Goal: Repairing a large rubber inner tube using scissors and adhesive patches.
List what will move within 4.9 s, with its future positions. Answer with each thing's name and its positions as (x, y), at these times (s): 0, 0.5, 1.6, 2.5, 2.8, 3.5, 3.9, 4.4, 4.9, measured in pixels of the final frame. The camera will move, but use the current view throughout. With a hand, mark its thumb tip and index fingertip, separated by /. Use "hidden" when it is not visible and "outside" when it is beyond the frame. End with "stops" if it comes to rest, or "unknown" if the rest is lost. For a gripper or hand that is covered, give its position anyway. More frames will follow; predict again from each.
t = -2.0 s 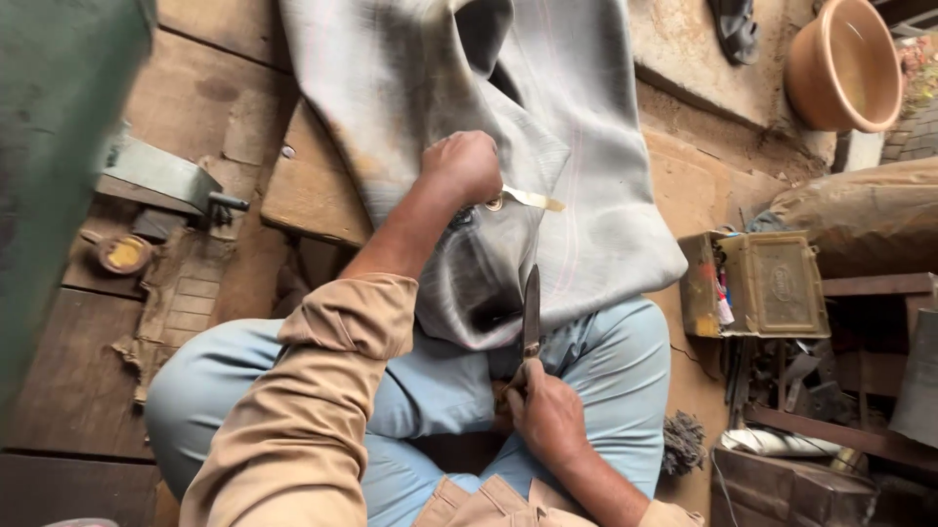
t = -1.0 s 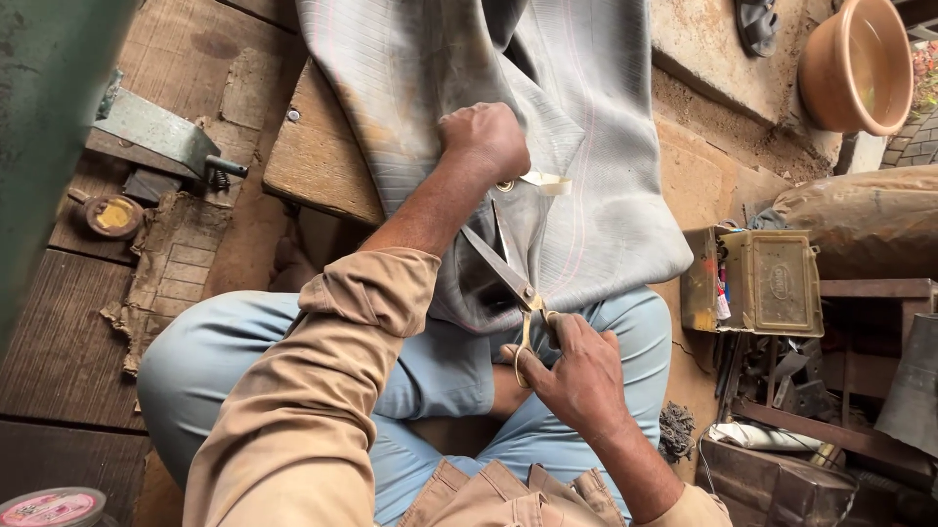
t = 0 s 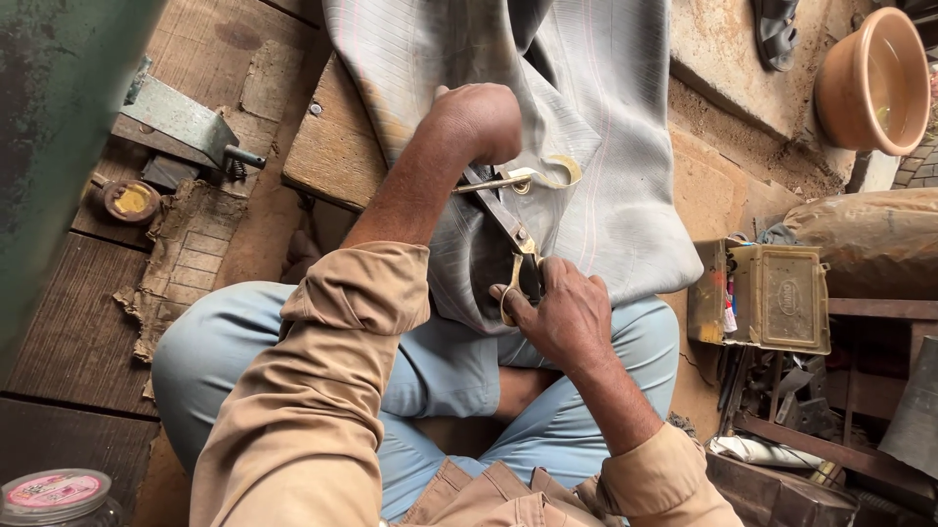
large brass-handled scissors: (523, 244) (522, 232) (536, 273) (554, 299) (515, 298) (507, 317) (534, 311) (582, 297) (562, 263)
white-backed adhesive patch strip: (557, 171) (552, 174) (541, 142) (520, 341) (480, 301) (479, 297) (471, 293) (486, 307) (474, 331)
left hand: (499, 140)/(499, 137) (503, 182)/(508, 170) (523, 102)/(517, 96) (533, 268)/(527, 262) (453, 233)/(459, 224) (465, 233)/(461, 201) (439, 231)/(439, 230) (481, 276)/(485, 272) (483, 288)/(497, 276)
right hand: (496, 292)/(543, 288) (492, 275)/(543, 272) (505, 318)/(554, 306) (547, 307)/(522, 284) (517, 343)/(530, 326) (505, 352)/(493, 341) (521, 363)/(513, 366) (537, 348)/(535, 335) (523, 312)/(516, 297)

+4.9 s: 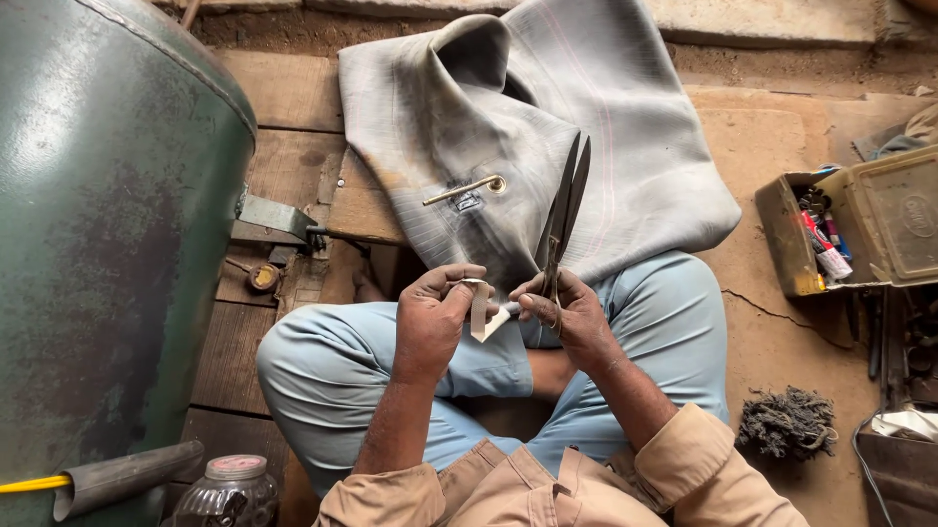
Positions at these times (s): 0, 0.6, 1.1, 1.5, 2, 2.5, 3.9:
large brass-handled scissors: (553, 249) (544, 253) (538, 261) (531, 302) (507, 336) (479, 300) (553, 308)
white-backed adhesive patch strip: (482, 321) (481, 321) (482, 321) (466, 286) (462, 266) (483, 262) hidden
left hand: (469, 282)/(481, 271) (473, 283)/(487, 286) (478, 284)/(479, 280) (446, 258)/(454, 247) (440, 229)/(432, 215) (456, 245)/(435, 232) (542, 314)/(533, 279)
right hand: (527, 298)/(525, 289) (526, 298)/(526, 294) (522, 302)/(523, 301) (519, 343)/(527, 344) (524, 402)/(515, 405) (486, 340)/(473, 354) (562, 315)/(555, 309)

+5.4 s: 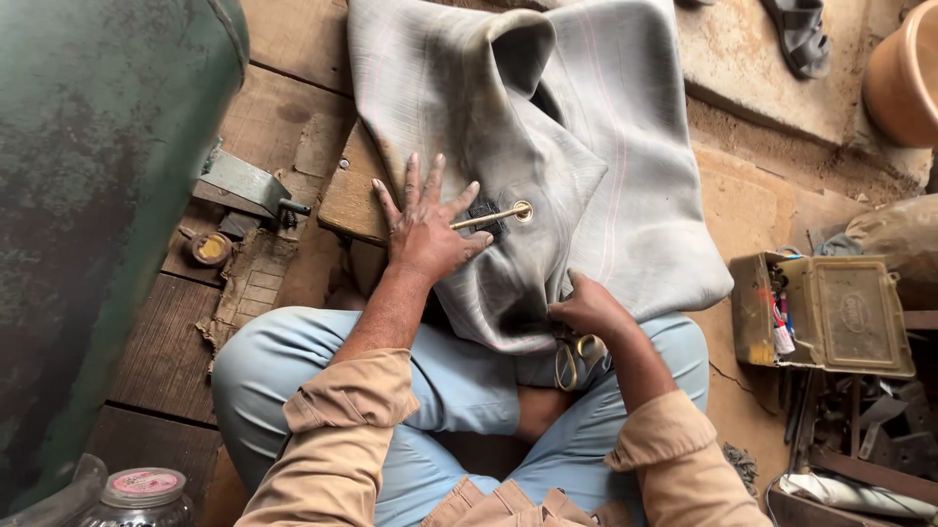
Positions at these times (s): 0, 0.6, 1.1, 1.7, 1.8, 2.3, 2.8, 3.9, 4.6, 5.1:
large brass-handled scissors: (569, 334) (593, 331) (595, 314) (548, 293) (551, 291) (574, 294) (552, 273) (528, 272) (534, 265) (542, 270)
left hand: (494, 247)/(476, 191) (437, 213)/(428, 204) (438, 176)/(485, 172) (435, 183)/(482, 181) (436, 184)/(488, 186) (476, 224)/(498, 217) (470, 221)/(502, 212) (465, 214)/(494, 208) (456, 205)/(488, 200) (451, 198)/(481, 192)
right hand: (548, 305)/(573, 269) (599, 305)/(591, 285) (629, 256)/(570, 257) (529, 271)/(537, 281) (531, 266)/(534, 280) (560, 257)/(551, 274) (526, 244)/(530, 270) (510, 244)/(524, 257) (515, 227)/(530, 238) (516, 228)/(525, 242)

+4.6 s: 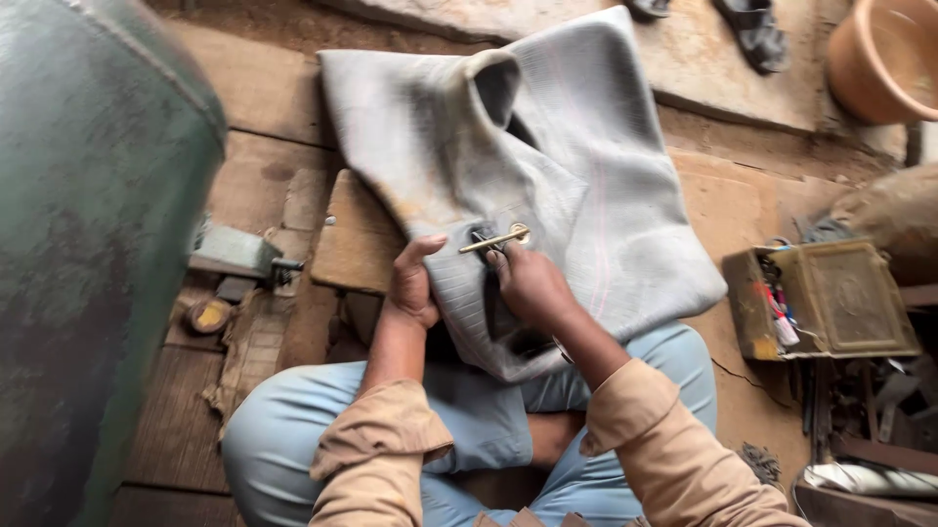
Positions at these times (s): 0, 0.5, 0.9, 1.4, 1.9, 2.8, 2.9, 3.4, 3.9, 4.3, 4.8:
large brass-handled scissors: (520, 287) (529, 291) (535, 291) (537, 290) (549, 290) (544, 297) (535, 298) (530, 300) (541, 288) stops
left hand: (436, 238)/(468, 228) (430, 233)/(460, 220) (439, 228)/(467, 219) (428, 223)/(462, 208) (421, 207)/(472, 213) (412, 211)/(458, 211) (417, 211)/(470, 216) (408, 214)/(463, 216) (411, 214)/(462, 214) (401, 215)/(445, 212) (404, 213)/(450, 206)
right hand: (497, 252)/(513, 261) (499, 253)/(509, 265) (506, 243)/(514, 260) (511, 249)/(519, 262) (513, 255)/(519, 264) (511, 266)/(517, 284) (504, 276)/(518, 281) (496, 278)/(510, 281) (495, 264)/(511, 274) (498, 254)/(502, 274) (496, 248)/(507, 269)

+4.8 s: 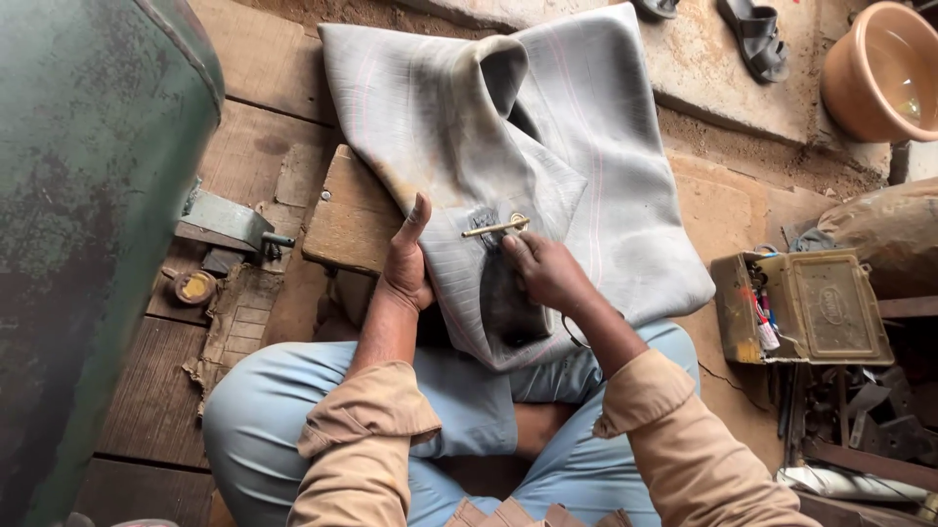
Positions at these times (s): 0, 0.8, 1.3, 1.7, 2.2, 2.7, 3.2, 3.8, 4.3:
large brass-handled scissors: (547, 281) (542, 281) (540, 281) (543, 280) (542, 292) (542, 292) (547, 294) (536, 301) (532, 321)
large grey rubber inner tube: (529, 184) (539, 186) (537, 186) (534, 182) (532, 186) (531, 186) (536, 185) (542, 187) (548, 188)
left hand: (417, 196)/(461, 194) (429, 201)/(472, 197) (429, 202)/(470, 204) (416, 195)/(457, 195) (412, 195)/(449, 195) (411, 192)/(459, 194) (413, 192)/(463, 196) (447, 203)/(455, 196) (440, 260)/(401, 247)
right hand: (504, 239)/(513, 261) (507, 229)/(515, 243) (505, 227)/(514, 243) (506, 242)/(502, 256) (515, 246)/(515, 269) (521, 249)/(519, 273) (516, 254)/(516, 281) (514, 266)/(522, 279) (495, 289)/(509, 296)

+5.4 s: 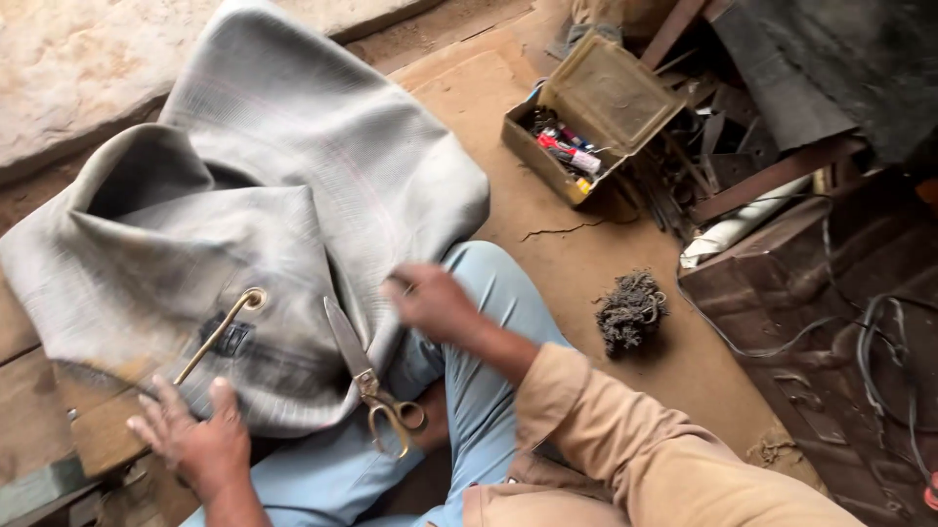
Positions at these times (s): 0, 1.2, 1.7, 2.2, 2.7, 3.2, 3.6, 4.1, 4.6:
small black rubber patch piece: hidden hidden (314, 374) (297, 380) (315, 382) (317, 377) (318, 377) (330, 349) (314, 374)
small white backing scrap: hidden hidden hidden hidden hidden (321, 359) (202, 393) (3, 451) outside
left hand: (227, 380)/(158, 377) (253, 361)/(246, 358) (311, 363)/(328, 364) (280, 380)/(299, 369) (304, 376)/(317, 372) (315, 378)/(325, 371) (322, 388)/(323, 376) (72, 479)/outside (306, 388)/(307, 387)
right hand: (385, 288)/(389, 281) (446, 230)/(440, 223) (327, 390)/(296, 380) (307, 384)/(306, 375) (318, 399)/(306, 384) (319, 392)/(317, 376) (322, 386)/(318, 373) (339, 342)/(337, 342) (329, 368)/(330, 365)

